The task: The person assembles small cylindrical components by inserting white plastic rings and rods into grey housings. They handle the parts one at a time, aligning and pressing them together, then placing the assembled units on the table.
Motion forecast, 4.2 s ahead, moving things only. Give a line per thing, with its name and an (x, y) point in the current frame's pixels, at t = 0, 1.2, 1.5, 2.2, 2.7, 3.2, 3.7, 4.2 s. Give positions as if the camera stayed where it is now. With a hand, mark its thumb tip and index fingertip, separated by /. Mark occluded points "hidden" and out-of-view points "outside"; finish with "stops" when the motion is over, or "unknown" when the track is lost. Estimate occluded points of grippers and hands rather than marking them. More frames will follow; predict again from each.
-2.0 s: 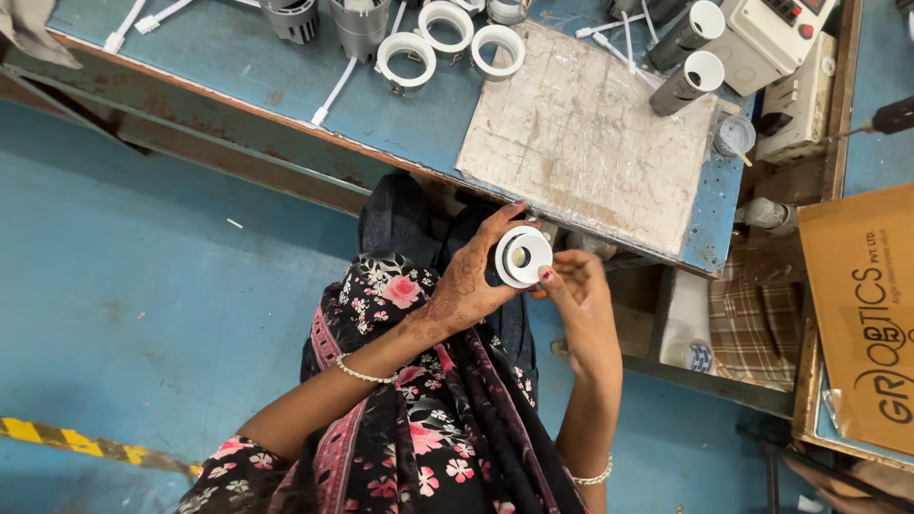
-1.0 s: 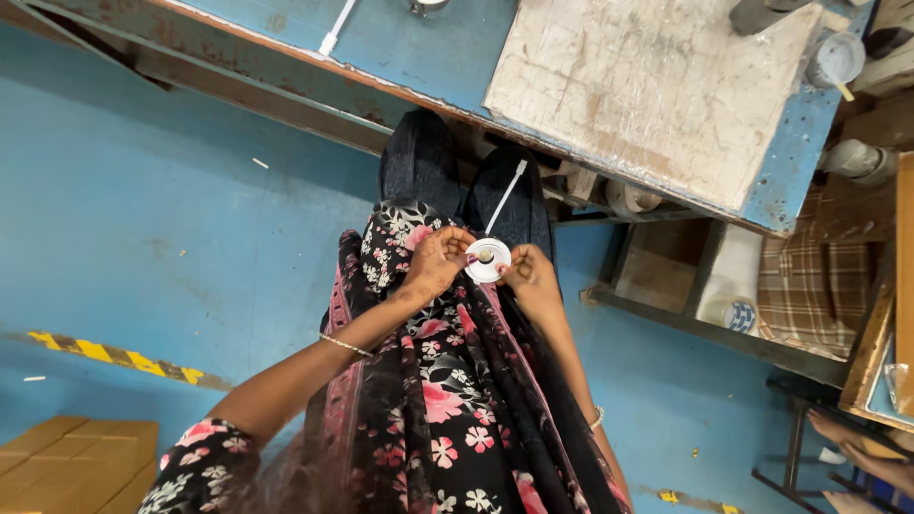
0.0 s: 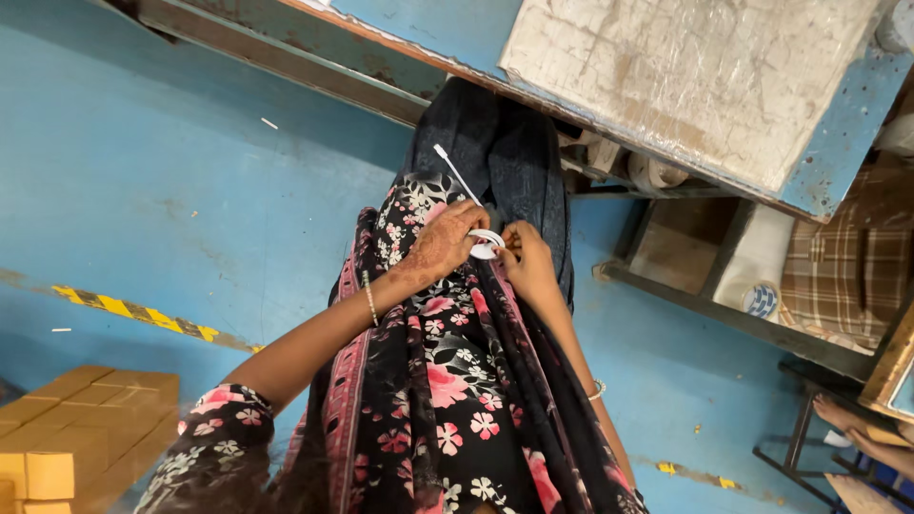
grey housing with white ring and lead: (486, 241) (486, 229) (482, 234) (485, 233) (492, 242) (645, 189) outside outside
left hand: (476, 239)/(483, 228) (481, 218)/(474, 187) (467, 231)/(465, 223) (472, 235)/(482, 228) (481, 228)/(484, 221) (507, 72)/(505, 95) (542, 46)/(528, 62) (539, 46)/(525, 64)
right hand: (497, 248)/(505, 235) (496, 235)/(502, 231) (485, 248)/(488, 244) (498, 240)/(495, 231) (504, 236)/(513, 225) (660, 182)/(655, 183) outside outside

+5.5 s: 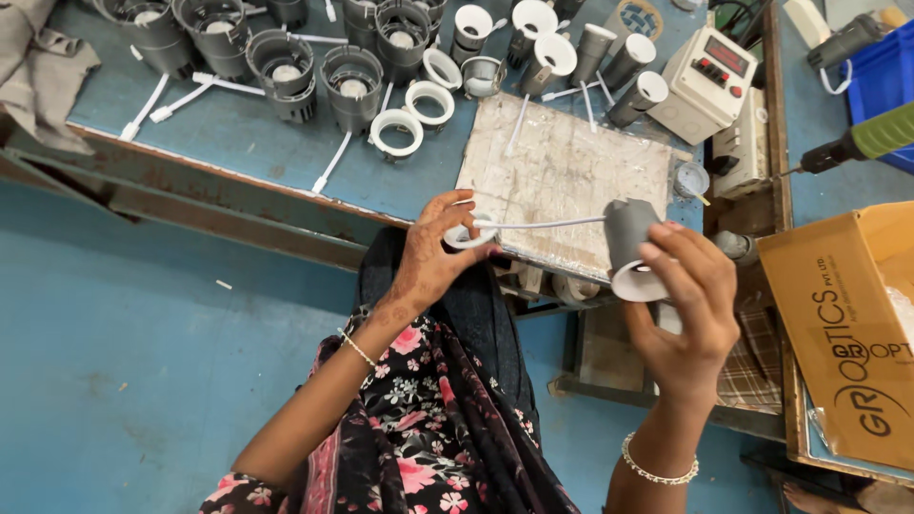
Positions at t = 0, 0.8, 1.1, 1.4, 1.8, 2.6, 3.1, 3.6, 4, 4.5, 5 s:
grey cylindrical housing with white cone: (634, 250) (472, 343) (471, 332) (471, 328) (471, 330) (448, 352) (452, 330) (451, 325) (452, 322) (446, 337) (434, 322)
white plastic ring: (468, 231) (447, 337) (445, 334) (447, 333) (451, 336) (426, 351) (431, 331) (435, 328) (457, 321) (454, 338) (439, 323)
left hand: (495, 252)/(472, 236) (459, 376)/(470, 317) (457, 371)/(463, 287) (462, 369)/(464, 288) (457, 370)/(467, 294) (413, 386)/(462, 310) (440, 365)/(460, 282) (440, 360)/(467, 278) (449, 349)/(475, 291) (426, 354)/(440, 299) (402, 326)/(399, 312)
right hand: (624, 273)/(645, 243) (486, 368)/(461, 326) (471, 360)/(462, 308) (469, 355)/(467, 306) (481, 356)/(463, 304) (469, 374)/(442, 330) (451, 365)/(451, 304) (453, 357)/(444, 302) (466, 331)/(475, 294) (463, 350)/(475, 327) (454, 337)/(467, 314)

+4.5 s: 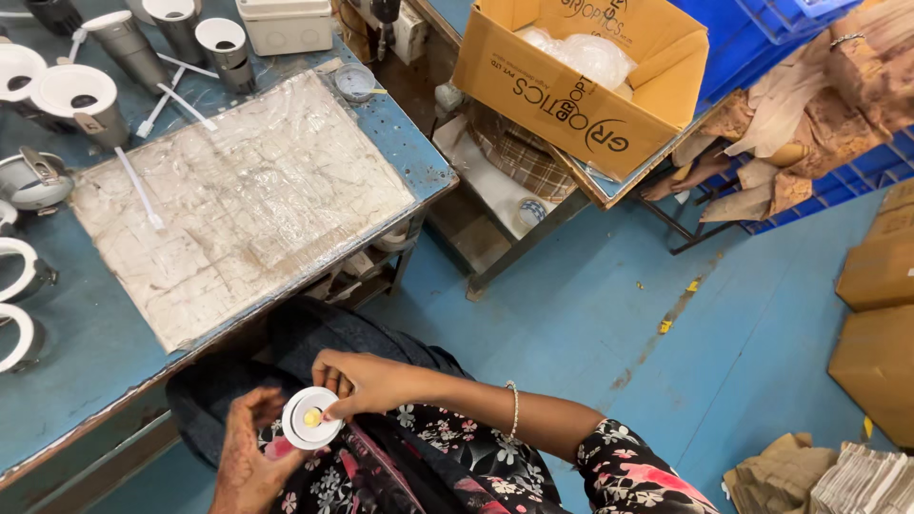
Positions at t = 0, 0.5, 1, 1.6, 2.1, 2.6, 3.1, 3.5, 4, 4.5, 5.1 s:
grey cylindrical housing with white cone: (313, 417) (298, 411) (307, 416) (319, 407) (331, 414) (336, 420) (331, 419) (296, 398) (313, 435) (328, 421) (327, 417)
white plastic ring: (313, 417) (298, 412) (307, 417) (318, 403) (327, 404) (328, 412) (327, 406) (296, 397) (304, 431) (320, 414) (319, 410)
left hand: (318, 443)/(276, 395) (284, 440)/(271, 432) (295, 442)/(281, 434) (306, 419)/(296, 412) (318, 415)/(315, 405) (317, 426)/(320, 408) (311, 419)/(311, 408) (291, 414)/(267, 406) (295, 439)/(289, 429) (315, 424)/(313, 407) (316, 428)/(314, 409)
right hand: (326, 420)/(320, 387) (313, 416)/(303, 385) (318, 413)/(324, 393) (333, 400)/(342, 388) (336, 404)/(331, 391) (341, 410)/(334, 397) (333, 405)/(332, 390) (311, 397)/(311, 378) (311, 435)/(291, 419) (332, 411)/(321, 403) (332, 407)/(321, 399)

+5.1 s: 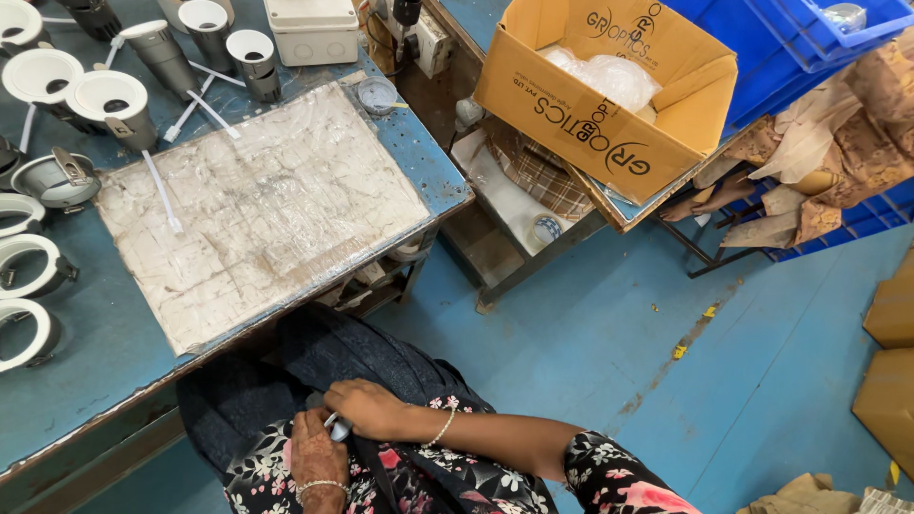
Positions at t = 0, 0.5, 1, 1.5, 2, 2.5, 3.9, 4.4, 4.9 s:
grey cylindrical housing with white cone: (338, 427) (321, 449) (208, 417) outside outside outside stops
white plastic ring: (331, 420) (321, 449) (216, 414) outside outside outside outside hidden hidden
finned grey housing with white cone: hidden outside outside outside outside outside (192, 412) (161, 471) (190, 488)
white plastic ring: (19, 334) (19, 334) (19, 334) (19, 334) (19, 334) (19, 334) (207, 387) (230, 392) (254, 406)
left hand: (327, 437)/(326, 417) (305, 451)/(303, 437) (131, 403)/(147, 395) (128, 347)/(110, 345) (127, 346)/(110, 346) (68, 361)/outside (218, 433)/(111, 441) (236, 440)/(135, 432) (268, 464)/(147, 421)
right hand: (345, 417)/(334, 408) (321, 440)/(336, 419) (233, 374)/(254, 357) outside outside/(5, 77) outside (233, 349)/(240, 351) (209, 458)/(172, 397) (253, 481)/(162, 462)

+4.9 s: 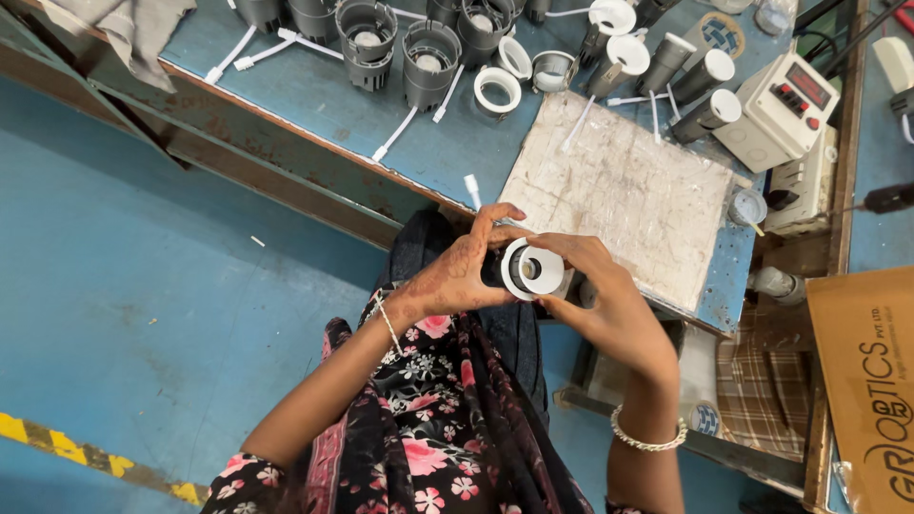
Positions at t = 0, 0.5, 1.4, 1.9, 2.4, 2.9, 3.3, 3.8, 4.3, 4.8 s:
finned grey housing with white cone: (533, 268) (525, 280) (473, 342) (468, 352) (464, 350) (464, 349) (465, 346) (469, 345) (479, 331) (480, 331)
white plastic ring: (520, 268) (522, 284) (472, 342) (469, 349) (467, 346) (465, 345) (466, 343) (473, 341) (478, 326) (480, 328)
left hand: (527, 305)/(515, 212) (518, 317)/(526, 219) (466, 341)/(468, 326) (459, 353)/(465, 339) (468, 354)/(470, 341) (467, 354)/(470, 342) (467, 351)/(471, 338) (464, 334)/(472, 329) (458, 325)/(466, 320) (475, 328)/(471, 323)
right hand: (539, 305)/(534, 241) (537, 326)/(517, 263) (482, 350)/(489, 336) (477, 359)/(485, 348) (473, 361)/(478, 345) (473, 360)/(480, 345) (473, 357)/(481, 343) (478, 348)/(485, 334) (464, 343)/(490, 322) (468, 352)/(487, 327)

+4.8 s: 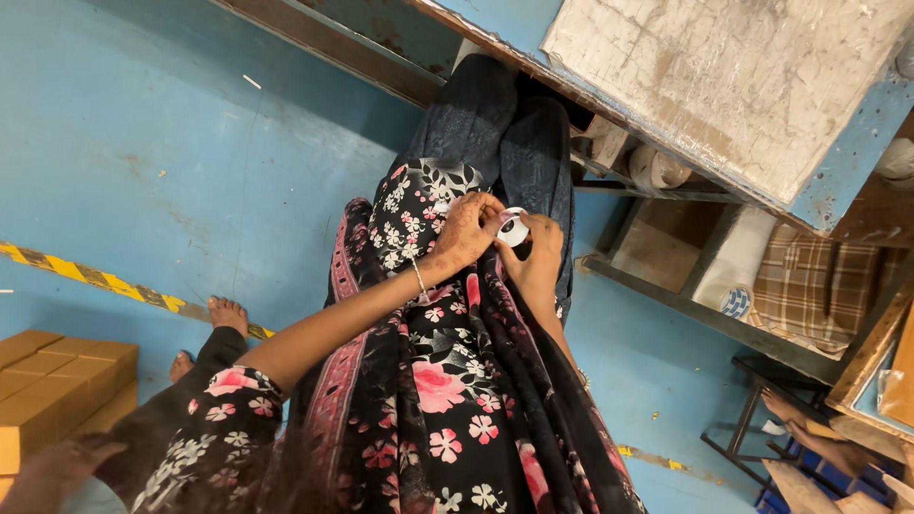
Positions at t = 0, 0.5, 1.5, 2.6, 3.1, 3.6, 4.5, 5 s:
finned grey housing with white cone: (513, 230) (510, 236) (513, 222) (508, 231) (509, 225) (520, 208) (503, 224) (501, 220)
left hand: (506, 217)/(501, 211) (510, 231)/(505, 221) (498, 220)/(496, 209) (502, 227)/(502, 215) (498, 227)/(504, 195) (498, 211)/(484, 181) (486, 219)/(488, 207) (491, 217)/(484, 208)
right hand: (497, 245)/(520, 218) (520, 233)/(523, 220) (522, 231)/(525, 233) (519, 227)/(521, 217) (525, 220)/(521, 210) (523, 219)/(526, 218) (511, 218)/(516, 205) (513, 227)/(524, 218)

